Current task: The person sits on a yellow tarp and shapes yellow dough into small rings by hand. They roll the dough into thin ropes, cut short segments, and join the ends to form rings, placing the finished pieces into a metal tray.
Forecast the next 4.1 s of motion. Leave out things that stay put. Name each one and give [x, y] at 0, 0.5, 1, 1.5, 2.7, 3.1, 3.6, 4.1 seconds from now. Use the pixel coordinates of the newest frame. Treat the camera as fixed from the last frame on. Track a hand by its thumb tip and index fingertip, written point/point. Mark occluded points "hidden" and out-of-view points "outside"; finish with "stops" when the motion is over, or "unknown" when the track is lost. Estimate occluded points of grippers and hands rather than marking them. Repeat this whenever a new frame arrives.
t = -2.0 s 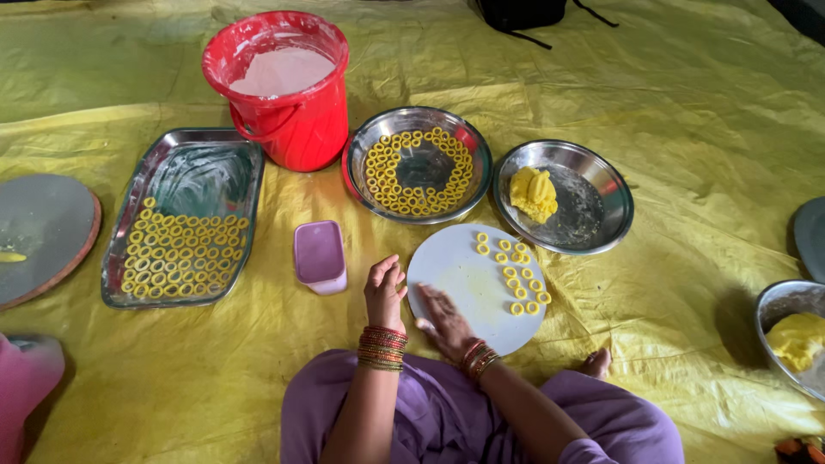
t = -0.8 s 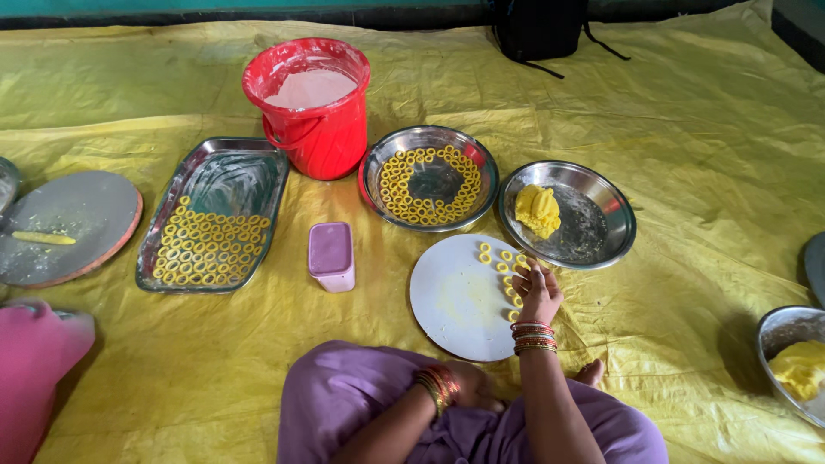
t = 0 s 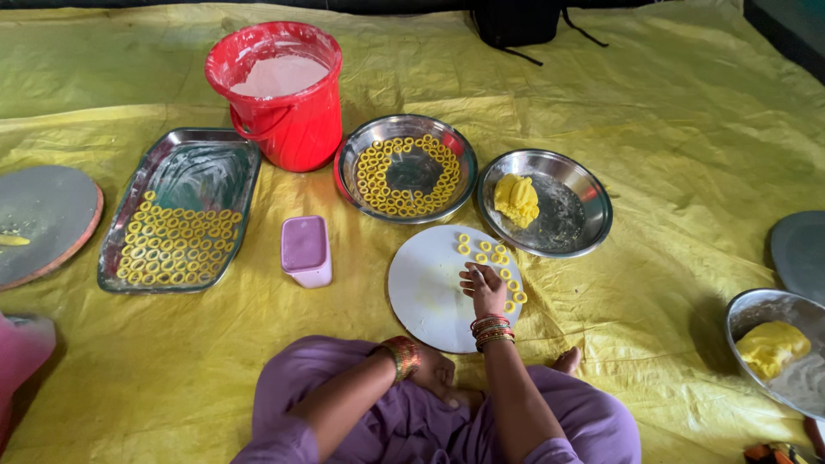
left hand: [454, 408]/[439, 387] [454, 411]/[428, 383] [458, 406]/[450, 357] [461, 404]/[473, 349] [468, 390]/[432, 369] [458, 380]/[430, 370] [456, 380]/[433, 372] [456, 379]/[437, 375]
right hand: [475, 269]/[468, 265] [465, 277]/[458, 272] [454, 283]/[452, 276] [448, 293]/[445, 282] [445, 299]/[442, 290] [446, 298]/[445, 290] [448, 300]/[446, 293] [496, 231]/[505, 219]

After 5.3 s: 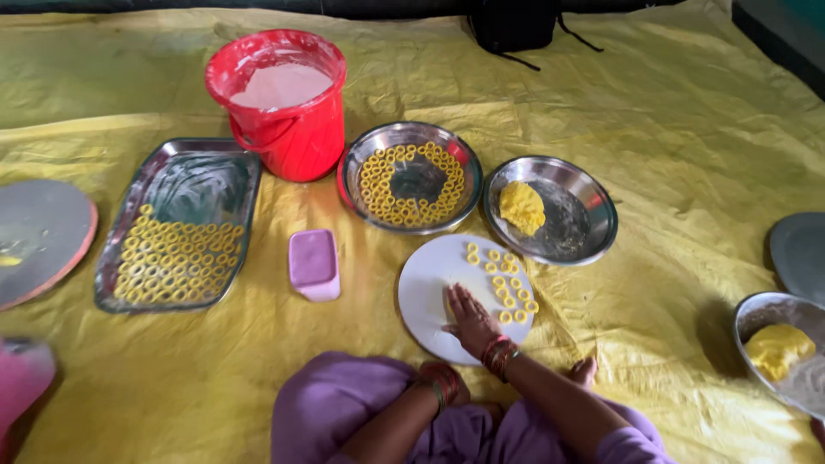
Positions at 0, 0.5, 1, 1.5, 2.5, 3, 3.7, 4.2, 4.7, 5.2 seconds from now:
left hand: [454, 400]/[453, 395] [443, 388]/[444, 378] [457, 384]/[447, 383] [460, 384]/[449, 380] [465, 397]/[443, 387] [475, 404]/[446, 389] [468, 399]/[438, 393] [482, 401]/[466, 375] [483, 411]/[448, 392] [476, 403]/[464, 395]
right hand: [450, 322]/[451, 285] [504, 297]/[504, 284] [500, 297]/[497, 286] [494, 307]/[492, 295] [462, 326]/[458, 307] [576, 315]/[523, 277] [566, 307]/[516, 271] [554, 304]/[509, 275] [544, 302]/[508, 286] [458, 321]/[461, 309]

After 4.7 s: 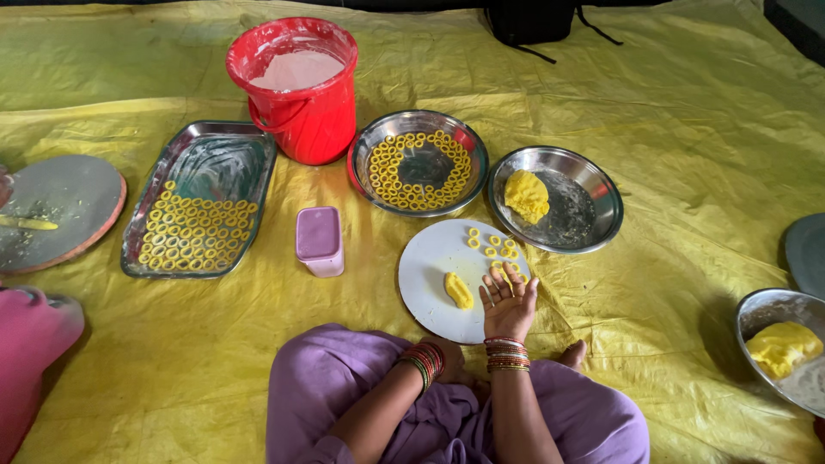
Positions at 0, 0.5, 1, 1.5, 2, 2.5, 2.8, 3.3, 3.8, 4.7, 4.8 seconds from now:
left hand: [478, 389]/[446, 370] [472, 381]/[462, 375] [467, 383]/[462, 373] [473, 388]/[461, 370] [470, 385]/[462, 366] [467, 384]/[456, 369] [468, 382]/[462, 370] [475, 384]/[471, 371] [467, 384]/[459, 368] [482, 389]/[480, 380] [478, 389]/[477, 380]
right hand: [538, 280]/[505, 265] [456, 299]/[459, 288] [459, 296]/[461, 288] [458, 295]/[460, 288] [459, 296]/[460, 289] [459, 298]/[459, 290] [458, 298]/[459, 290] [460, 297]/[461, 289] [460, 296]/[460, 290] [474, 291]/[473, 284] [473, 290]/[473, 284]

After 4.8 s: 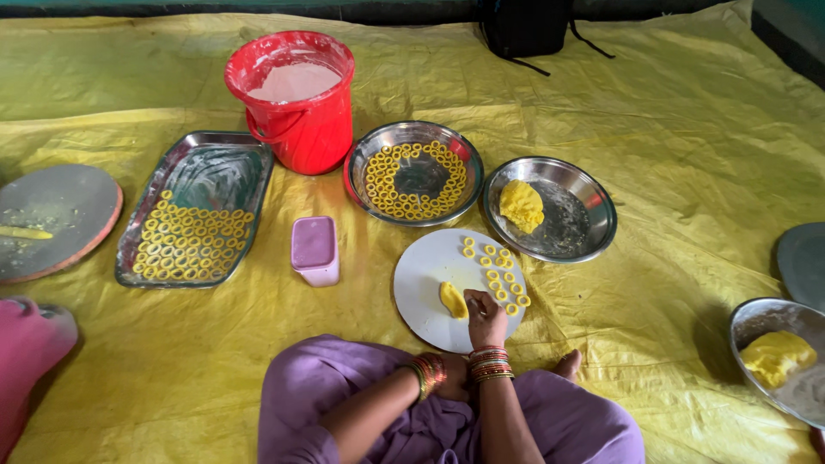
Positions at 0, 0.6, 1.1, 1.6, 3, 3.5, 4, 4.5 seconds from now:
left hand: [473, 401]/[473, 391] [474, 406]/[475, 393] [478, 410]/[481, 395] [470, 407]/[471, 389] [452, 379]/[435, 357] [444, 381]/[430, 370] [467, 425]/[464, 415] [419, 386]/[412, 373]
right hand: [469, 300]/[468, 294] [468, 301]/[467, 296] [468, 302]/[467, 296] [467, 302]/[467, 296] [507, 291]/[503, 290] [601, 335]/[551, 270] [576, 319]/[551, 297] [532, 304]/[514, 292]

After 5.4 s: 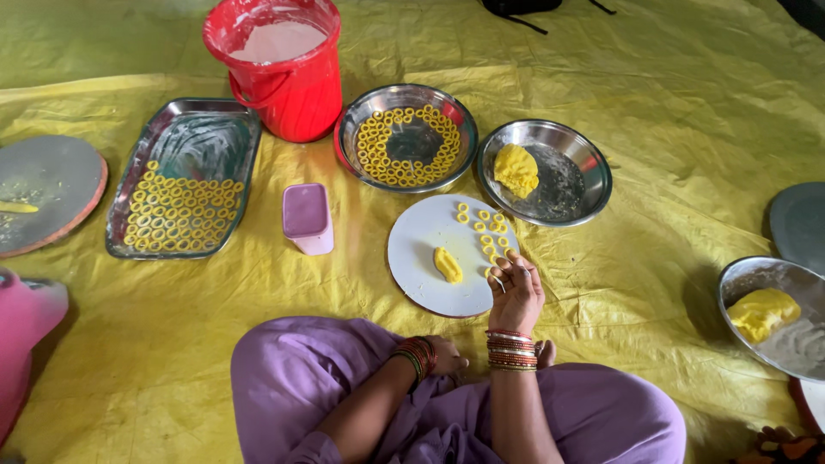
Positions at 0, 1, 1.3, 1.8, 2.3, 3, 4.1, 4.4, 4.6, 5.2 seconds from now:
small piece of yellow dough: [447, 266] [441, 261] [436, 256] [427, 247] [435, 217] [432, 221] [415, 264] [437, 264] [456, 236] [446, 239]
left hand: [468, 362]/[448, 365] [395, 268]/[378, 244] [396, 277]/[391, 247] [388, 275]/[393, 248] [383, 260]/[385, 242] [382, 247]/[378, 230] [374, 237]/[371, 223] [371, 234]/[368, 220] [370, 234]/[368, 222] [376, 235]/[375, 228]
right hand: [522, 261]/[513, 255] [436, 273]/[448, 252] [413, 270]/[449, 248] [416, 251]/[452, 230] [435, 187]/[475, 168] [438, 200]/[480, 183] [397, 289]/[432, 258] [392, 262]/[407, 226] [409, 195]/[445, 168] [410, 201]/[446, 179]

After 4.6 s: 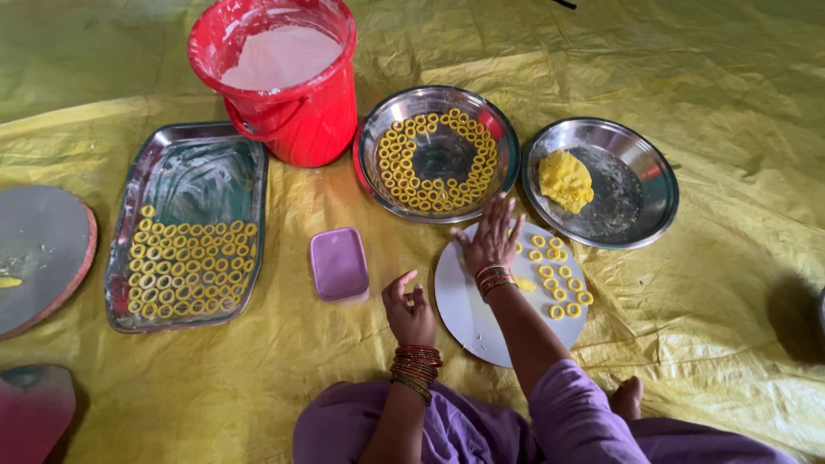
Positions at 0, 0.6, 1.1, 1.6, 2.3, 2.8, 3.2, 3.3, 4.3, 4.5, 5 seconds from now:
small piece of yellow dough: [520, 282] [506, 285] [478, 324] [481, 276] [479, 272] [489, 333] [500, 326] [497, 321] [522, 322] stops
left hand: [417, 285]/[413, 271] [424, 286]/[420, 276] [421, 284]/[417, 275] [423, 281]/[416, 274] [431, 286]/[427, 280] [472, 338]/[481, 318] [498, 329]/[493, 315] [490, 320]/[486, 309] [463, 289]/[444, 271] [452, 285]/[437, 272] [443, 282]/[429, 270]
right hand: [453, 230]/[493, 196] [453, 235]/[494, 207] [436, 342]/[474, 300] [474, 242]/[521, 220] [480, 241]/[531, 222] [495, 342]/[494, 327] [512, 325]/[506, 324] [516, 324]/[509, 321] [541, 224]/[538, 219] [582, 190]/[589, 166] [554, 236]/[562, 203]

